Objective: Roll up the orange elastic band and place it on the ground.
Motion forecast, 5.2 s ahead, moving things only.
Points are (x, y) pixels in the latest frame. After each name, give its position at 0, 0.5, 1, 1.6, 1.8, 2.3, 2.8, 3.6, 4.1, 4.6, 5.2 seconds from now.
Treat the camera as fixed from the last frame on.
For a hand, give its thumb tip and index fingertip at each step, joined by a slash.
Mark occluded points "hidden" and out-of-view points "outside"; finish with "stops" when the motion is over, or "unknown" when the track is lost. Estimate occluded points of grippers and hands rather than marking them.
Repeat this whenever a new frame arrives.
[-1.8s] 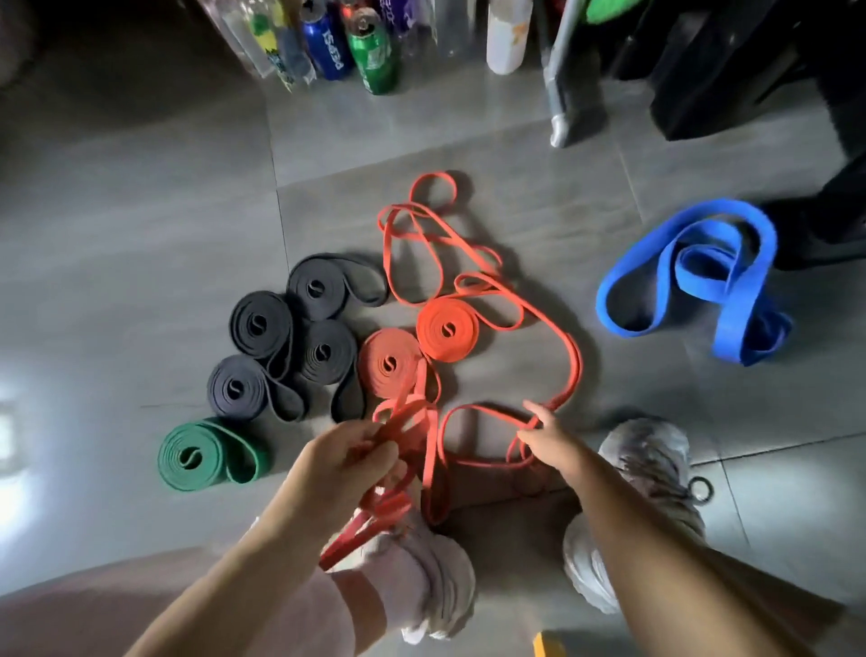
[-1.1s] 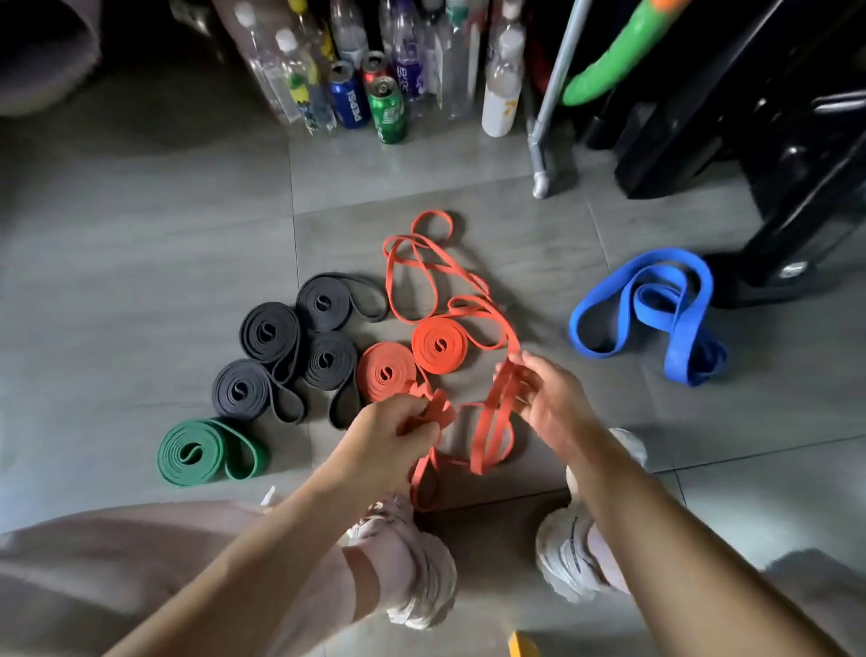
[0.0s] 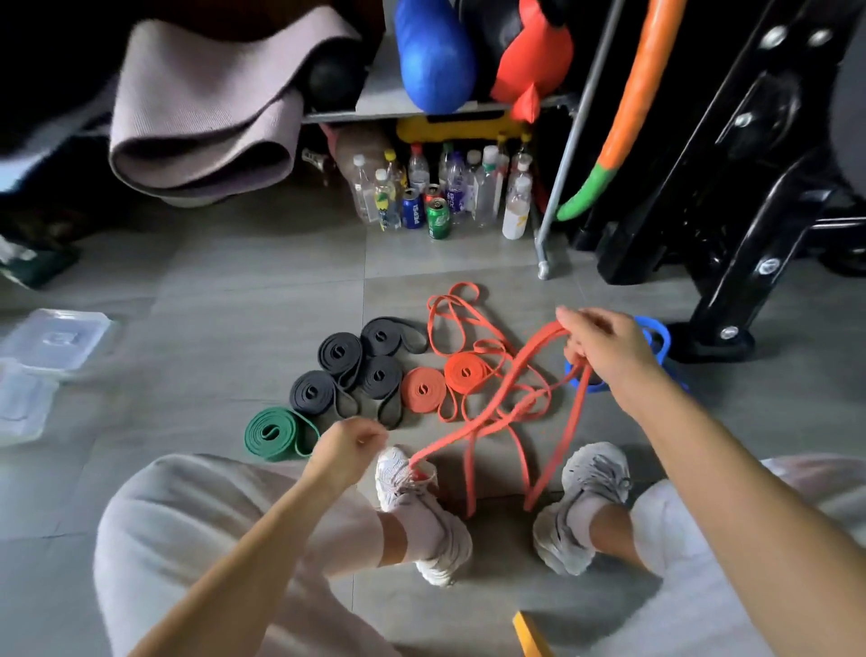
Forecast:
orange elastic band: (514, 396) (512, 389) (516, 343) (468, 440) (478, 439) (522, 374) (459, 438) (465, 455) (473, 435) (490, 445) (496, 434)
left hand: (382, 440)/(386, 444) (513, 389)/(481, 365) (453, 438)/(447, 446) (474, 426)/(484, 399) (466, 422)/(468, 398) (405, 431)/(397, 437) (458, 439)/(464, 429) (453, 462)/(462, 445) (435, 445)/(442, 414) (477, 473)/(474, 446) (487, 440)/(496, 439)
right hand: (555, 306)/(569, 342) (516, 326)/(506, 348) (585, 236)/(577, 227) (477, 450)/(469, 381) (480, 432)/(484, 432) (560, 363)/(558, 369) (470, 446)/(472, 450) (476, 470)/(469, 459) (494, 451)/(486, 444) (504, 446)/(495, 436) (498, 444)/(499, 429)

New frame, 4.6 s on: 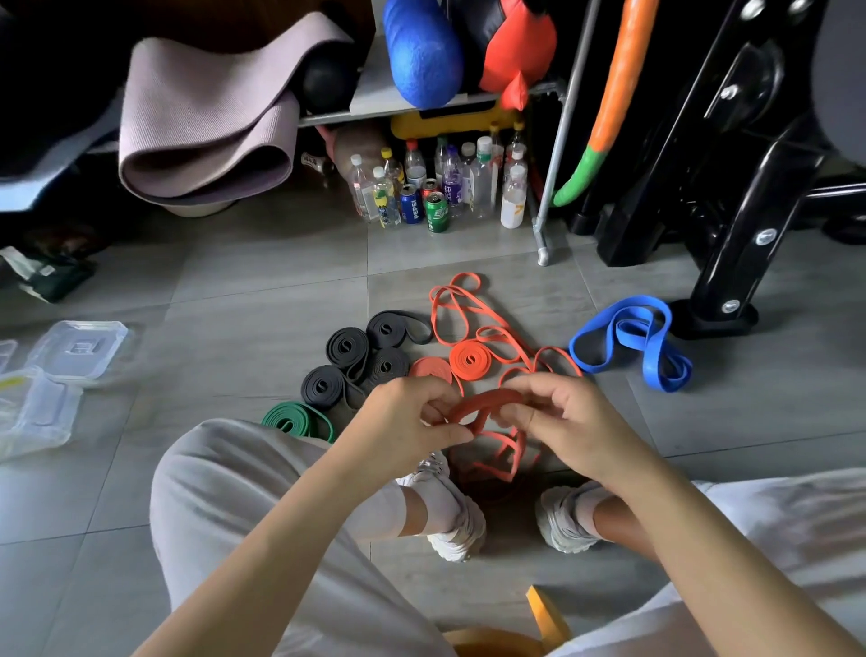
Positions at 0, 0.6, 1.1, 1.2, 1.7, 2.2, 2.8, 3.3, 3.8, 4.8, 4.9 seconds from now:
orange elastic band: (484, 410) (489, 398) (478, 424) (477, 433) (487, 418) (484, 435) (482, 426) (476, 438) (490, 383) (472, 400) (473, 396)
left hand: (474, 437)/(470, 413) (480, 405)/(488, 401) (488, 434)/(487, 415) (489, 444)/(484, 424) (484, 426)/(485, 411) (486, 440)/(486, 421) (468, 422)/(478, 411) (477, 446)/(486, 413) (474, 387)/(483, 373) (458, 407)/(468, 390) (466, 406)/(469, 381)
right hand: (498, 411)/(488, 400) (492, 408)/(491, 393) (480, 434)/(488, 438) (477, 441)/(487, 447) (482, 432)/(485, 420) (482, 442)/(481, 440) (486, 445)/(482, 430) (480, 448)/(480, 445) (493, 402)/(494, 393) (484, 425)/(483, 409) (488, 420)/(482, 401)

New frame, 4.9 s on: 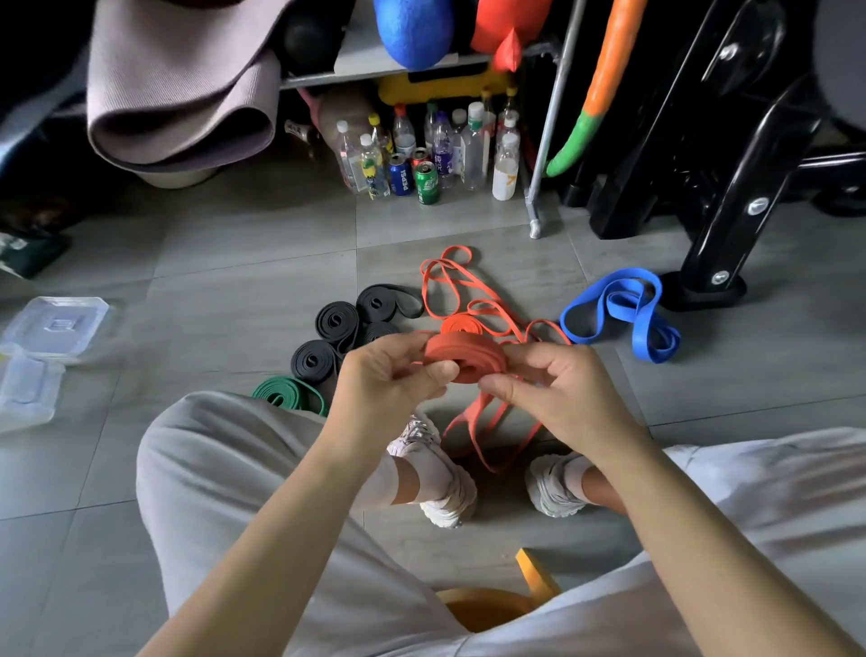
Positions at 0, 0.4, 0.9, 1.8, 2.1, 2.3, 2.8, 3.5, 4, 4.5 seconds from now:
orange elastic band: (465, 358) (467, 382) (459, 356) (478, 374) (474, 374) (471, 353) (467, 370) (469, 338) (468, 349) (464, 319)
left hand: (459, 368)/(461, 342) (472, 386)/(488, 369) (441, 361)/(456, 341) (453, 384)/(463, 363) (459, 371)/(471, 355) (451, 355)/(464, 331) (474, 374)/(490, 340) (453, 343)/(457, 327) (462, 350)/(482, 334) (447, 322)/(455, 309)
right hand: (480, 383)/(475, 362) (459, 393)/(459, 385) (473, 385)/(475, 366) (488, 384)/(483, 365) (478, 384)/(477, 363) (489, 380)/(490, 358) (479, 383)/(479, 378) (482, 353)/(484, 334) (476, 369)/(478, 352) (486, 339)/(490, 319)

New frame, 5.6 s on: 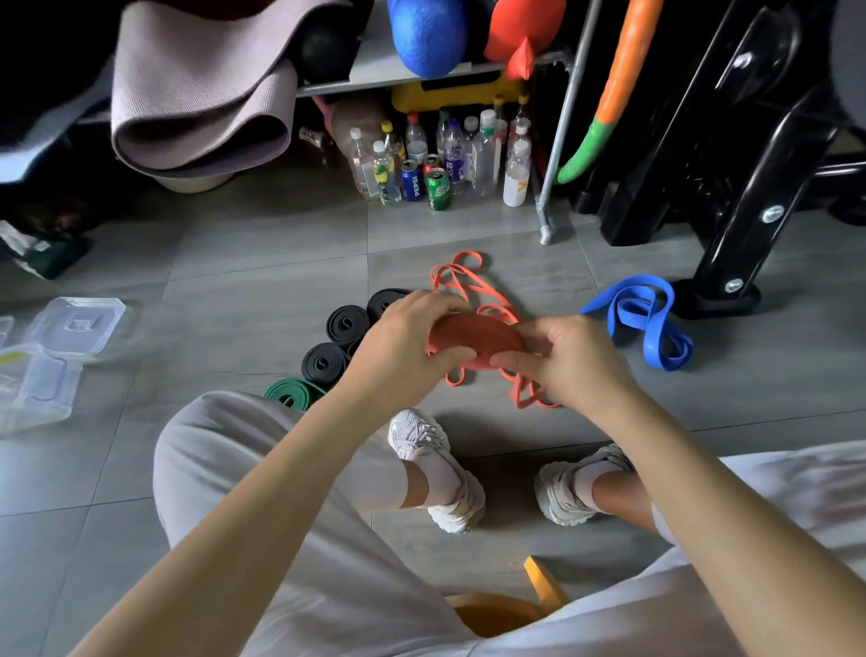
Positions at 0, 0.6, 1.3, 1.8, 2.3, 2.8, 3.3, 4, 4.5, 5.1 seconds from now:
orange elastic band: (476, 340) (469, 323) (474, 326) (487, 324) (482, 310) (467, 348) (321, 370) (207, 398) (229, 389) (159, 353)
left hand: (473, 347)/(468, 313) (468, 332)/(460, 299) (456, 326)/(464, 302) (485, 328)/(492, 293) (459, 309)/(465, 289) (454, 346)/(461, 313) (314, 364)/(318, 349) (194, 395)/(190, 379) (218, 391)/(211, 369) (131, 368)/(110, 352)
right hand: (486, 356)/(488, 347) (492, 337)/(492, 314) (494, 353)/(496, 342) (495, 344)/(493, 330) (499, 331)/(501, 314) (475, 356)/(473, 342) (323, 380)/(317, 362) (238, 399)/(215, 383) (234, 398)/(227, 389) (212, 355)/(182, 324)

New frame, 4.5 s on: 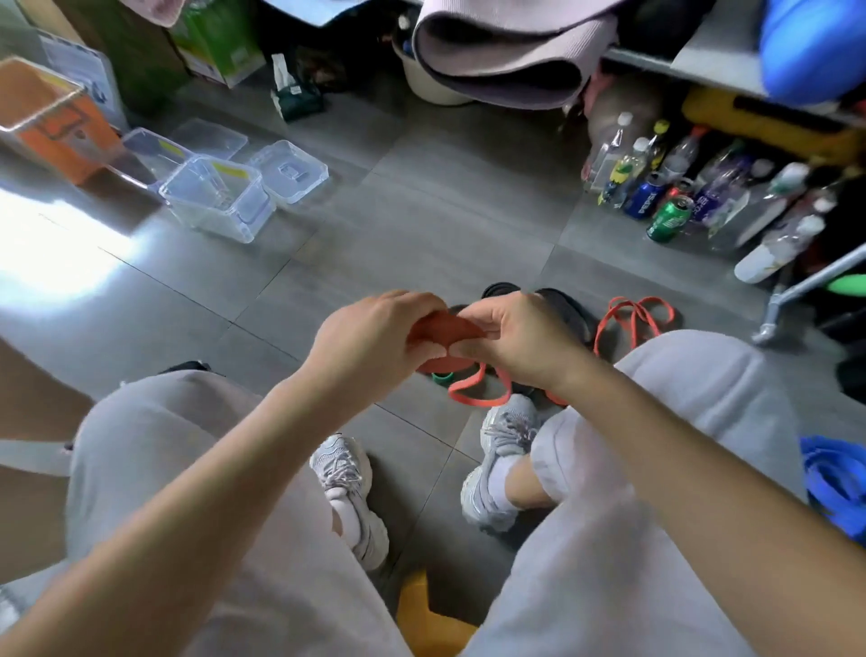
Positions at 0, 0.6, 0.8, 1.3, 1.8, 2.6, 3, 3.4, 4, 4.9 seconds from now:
orange elastic band: (448, 339) (407, 266) (408, 286) (417, 272) (426, 310) (335, 297) (269, 296) (279, 334) (262, 306) (268, 326)
left hand: (442, 338)/(441, 310) (382, 269)/(381, 248) (396, 292)/(400, 246) (407, 279)/(407, 266) (423, 304)/(428, 284) (331, 296)/(326, 281) (258, 311)/(245, 297) (279, 333)/(269, 298) (236, 316)/(222, 295) (244, 324)/(238, 318)
right hand: (448, 351)/(442, 336) (445, 294)/(438, 252) (425, 302)/(422, 283) (451, 296)/(441, 263) (436, 313)/(428, 301) (354, 297)/(340, 282) (322, 293)/(296, 250) (286, 321)/(268, 306) (315, 295)/(298, 254) (295, 293)/(282, 268)

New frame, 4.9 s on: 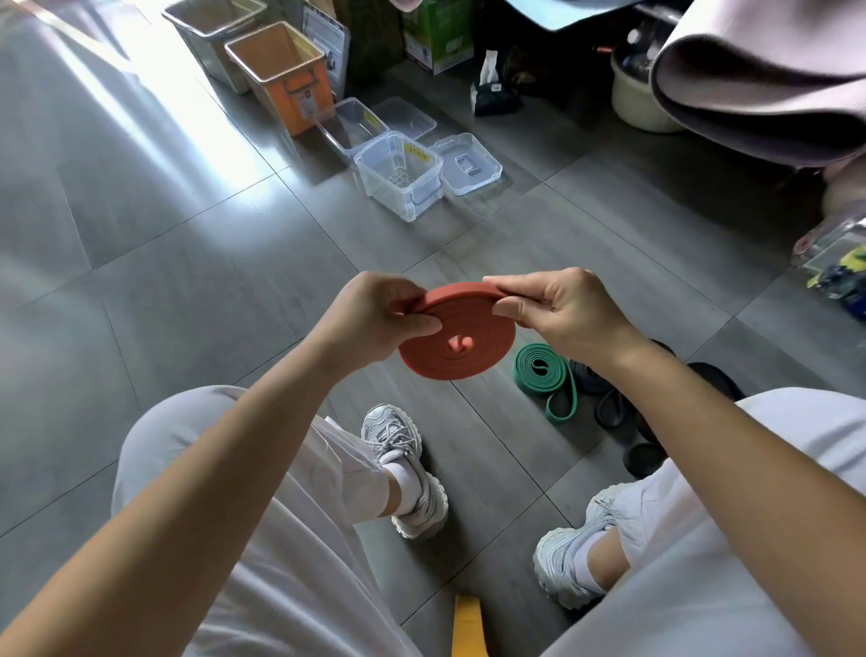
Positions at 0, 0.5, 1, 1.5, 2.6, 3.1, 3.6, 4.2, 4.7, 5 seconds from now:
orange elastic band: (457, 332) (465, 329) (529, 316) (834, 319) (789, 507) (776, 553) (762, 541) stops
orange elastic band: (838, 437) (838, 437) (838, 437) (838, 437) (838, 437) (838, 437) (838, 437) outside outside outside
left hand: (434, 321)/(429, 313) (433, 323)/(438, 308) (501, 301)/(505, 289) (823, 287)/(803, 285) (790, 453)/(767, 482) (749, 517)/(724, 513) (746, 514)/(734, 502) (844, 575)/(846, 553) outside outside
right hand: (490, 307)/(483, 278) (506, 293)/(505, 257) (536, 309)/(572, 262) (825, 312)/outside (780, 502)/(792, 524) (775, 553)/(811, 579) (814, 553)/(828, 566) outside outside outside

